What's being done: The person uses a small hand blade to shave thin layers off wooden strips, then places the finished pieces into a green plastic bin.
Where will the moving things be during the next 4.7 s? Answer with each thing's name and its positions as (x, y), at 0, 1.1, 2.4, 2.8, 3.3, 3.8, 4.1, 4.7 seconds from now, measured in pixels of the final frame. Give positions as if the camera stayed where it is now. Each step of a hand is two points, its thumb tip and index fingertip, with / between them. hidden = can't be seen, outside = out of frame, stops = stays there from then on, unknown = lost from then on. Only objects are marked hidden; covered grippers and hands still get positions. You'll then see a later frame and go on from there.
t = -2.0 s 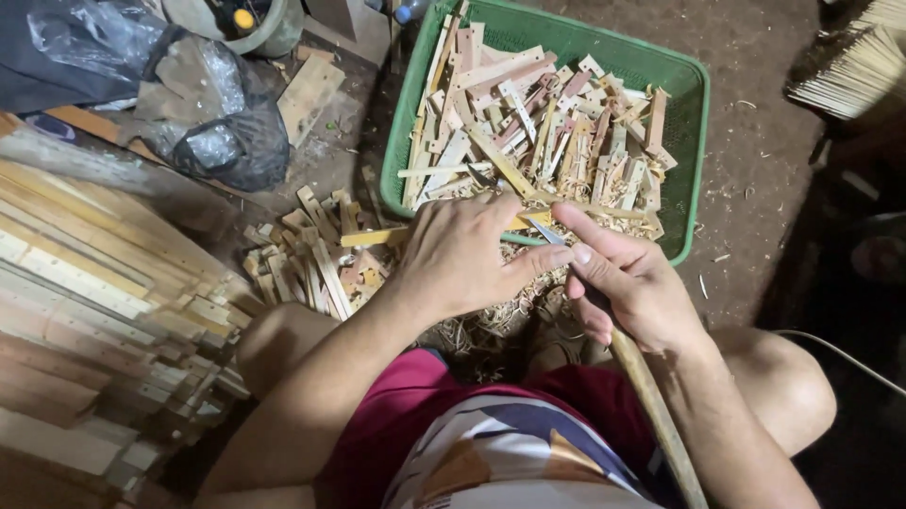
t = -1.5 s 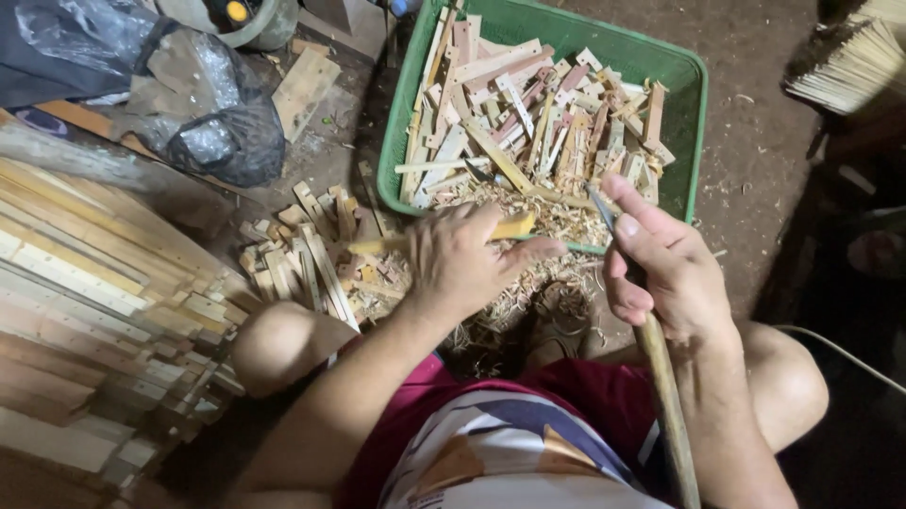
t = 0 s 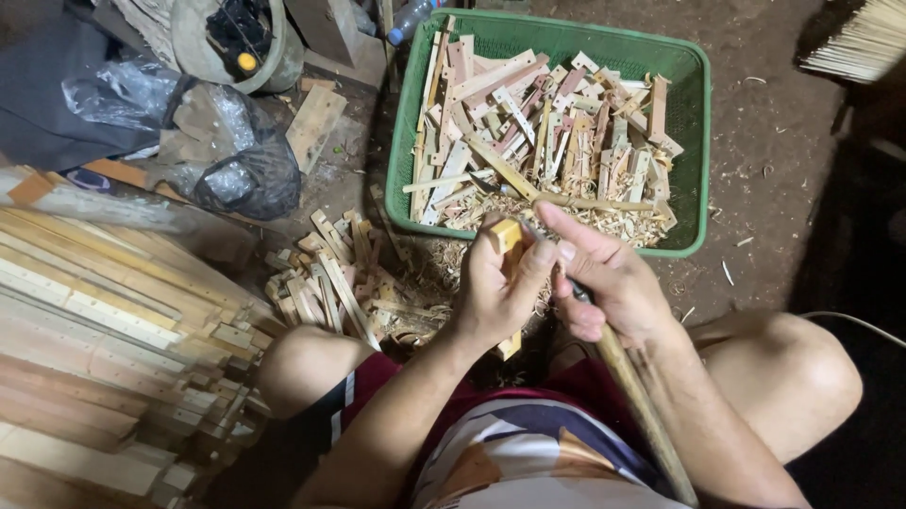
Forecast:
small blade with long wooden handle: (616, 356) (631, 359) (624, 353) (627, 358) (629, 366) (706, 338) (809, 298) (742, 329)
yellow notched wooden strip: (507, 287) (511, 231) (547, 273) (543, 275) (514, 346) (586, 251) (623, 187) (681, 204)
left hand: (556, 250)/(552, 244) (527, 246)/(532, 253) (538, 246)/(541, 247) (530, 258)/(541, 245) (528, 289)/(532, 276) (530, 310)/(552, 298) (579, 242)/(582, 228) (643, 240)/(631, 231)
right hand: (566, 255)/(541, 214) (591, 247)/(568, 212) (574, 244)/(554, 206) (564, 259)/(548, 222) (575, 254)/(548, 248) (651, 217)/(651, 255) (751, 171)/(717, 175) (690, 232)/(674, 203)

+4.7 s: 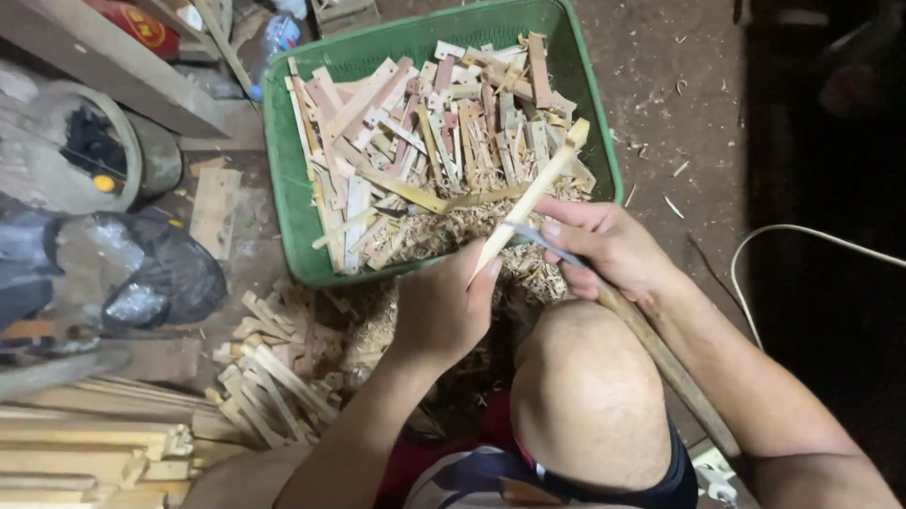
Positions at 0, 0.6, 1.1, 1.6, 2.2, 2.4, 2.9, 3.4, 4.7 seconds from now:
small blade with long wooden handle: (633, 320) (621, 322) (614, 314) (601, 314) (606, 318) (610, 331) (606, 338) (601, 324) (615, 327)
yellow notched wooden strip: (525, 206) (487, 244) (493, 238) (476, 215) (475, 209) (477, 240) (486, 206) (478, 214) (440, 272)
left hand: (496, 262)/(490, 250) (459, 313)/(456, 299) (467, 297)/(476, 286) (466, 275)/(470, 243) (455, 331)/(461, 307) (459, 306)/(462, 271) (462, 243)/(465, 214) (475, 290)/(487, 275) (432, 282)/(443, 247)
right hand: (548, 231)/(529, 202) (533, 240)/(510, 217) (530, 227)/(517, 203) (516, 237)/(499, 206) (509, 236)/(493, 209) (517, 249)/(496, 228) (508, 256)/(489, 226) (506, 238)/(489, 216) (535, 215)/(532, 246)

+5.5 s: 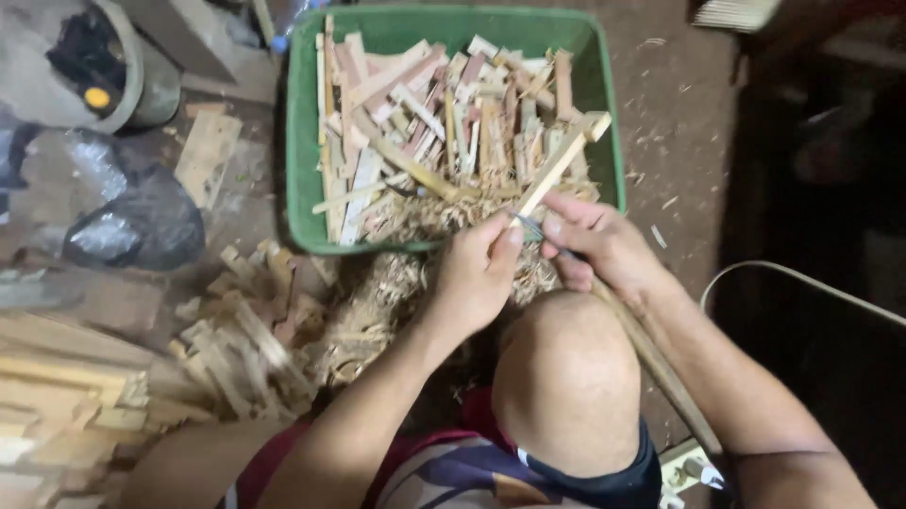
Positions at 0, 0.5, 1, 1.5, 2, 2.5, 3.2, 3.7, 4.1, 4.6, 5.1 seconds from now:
small blade with long wooden handle: (628, 322) (634, 302) (634, 301) (639, 321) (638, 312) (639, 313) (645, 315) (645, 319) (629, 303) (635, 303) (626, 300)
yellow notched wooden strip: (545, 184) (514, 252) (516, 254) (528, 211) (512, 250) (510, 258) (531, 260) (545, 207) (529, 197) (505, 257) (489, 241)
left hand: (516, 238)/(526, 237) (479, 313)/(478, 288) (475, 320)/(485, 294) (495, 264)/(513, 243) (477, 306)/(484, 280) (456, 259)/(501, 276) (530, 234)/(550, 249) (494, 267)/(509, 234) (501, 288)/(507, 267) (462, 318)/(469, 294) (439, 244)/(493, 275)
right hand: (547, 228)/(530, 198) (569, 219)/(546, 208) (577, 218)/(560, 220) (559, 223)/(537, 207) (567, 219)/(547, 208) (583, 210)/(577, 224) (579, 211)/(559, 196) (568, 227)/(543, 209) (555, 209)/(536, 190) (571, 216)/(549, 209) (574, 212)/(546, 171)

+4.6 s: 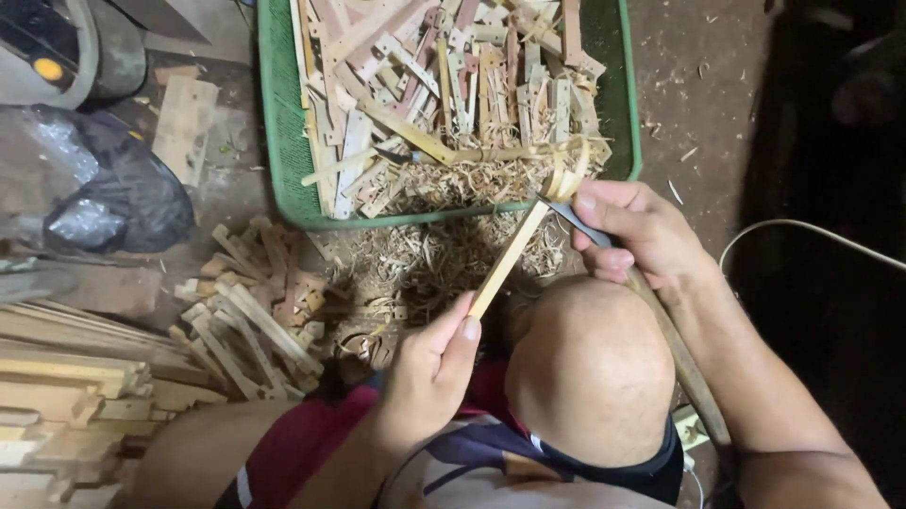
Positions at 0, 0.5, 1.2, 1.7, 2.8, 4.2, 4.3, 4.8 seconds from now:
small blade with long wooden handle: (654, 304) (644, 300) (433, 245) (362, 343) (437, 155) (666, 303) (645, 301) (657, 294)
yellow notched wooden strip: (510, 259) (491, 242) (292, 277) (230, 358) hidden hidden hidden hidden
pale notched wooden strip: (412, 65) (412, 65) (412, 65) (412, 65) (387, 39) (461, 207) (475, 205) (431, 225)
left hand: (466, 328)/(473, 299) (436, 249)/(497, 278) (323, 317)/(325, 301) (264, 378)/(239, 372) (332, 164)/(334, 154) (497, 223)/(483, 231) (526, 198)/(496, 210) (563, 202)/(502, 215)
right hand: (581, 209)/(557, 202) (584, 205)/(552, 160) (272, 232)/(287, 257) (237, 322)/(260, 280) (391, 56)/(394, 67) (596, 142)/(577, 166) (596, 143)/(562, 154) (561, 196)/(534, 167)

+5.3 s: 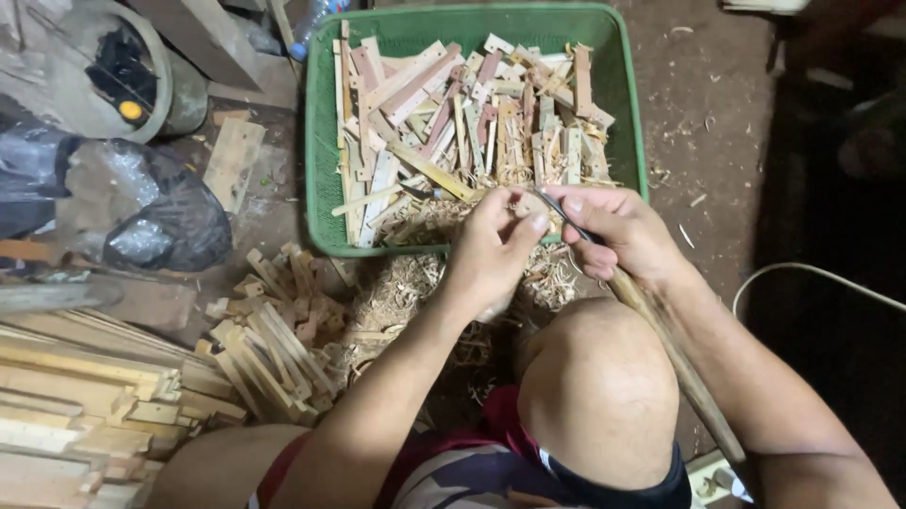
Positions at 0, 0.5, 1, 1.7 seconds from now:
pale notched wooden strip: (510, 247) (544, 248) (451, 220) (496, 223)
left hand: (542, 224)/(537, 210) (534, 217)/(535, 244) (437, 204)/(425, 187) (523, 230)/(527, 238)
right hand: (567, 203)/(546, 188) (556, 219)/(541, 189) (603, 204)/(583, 164) (570, 208)/(546, 176)

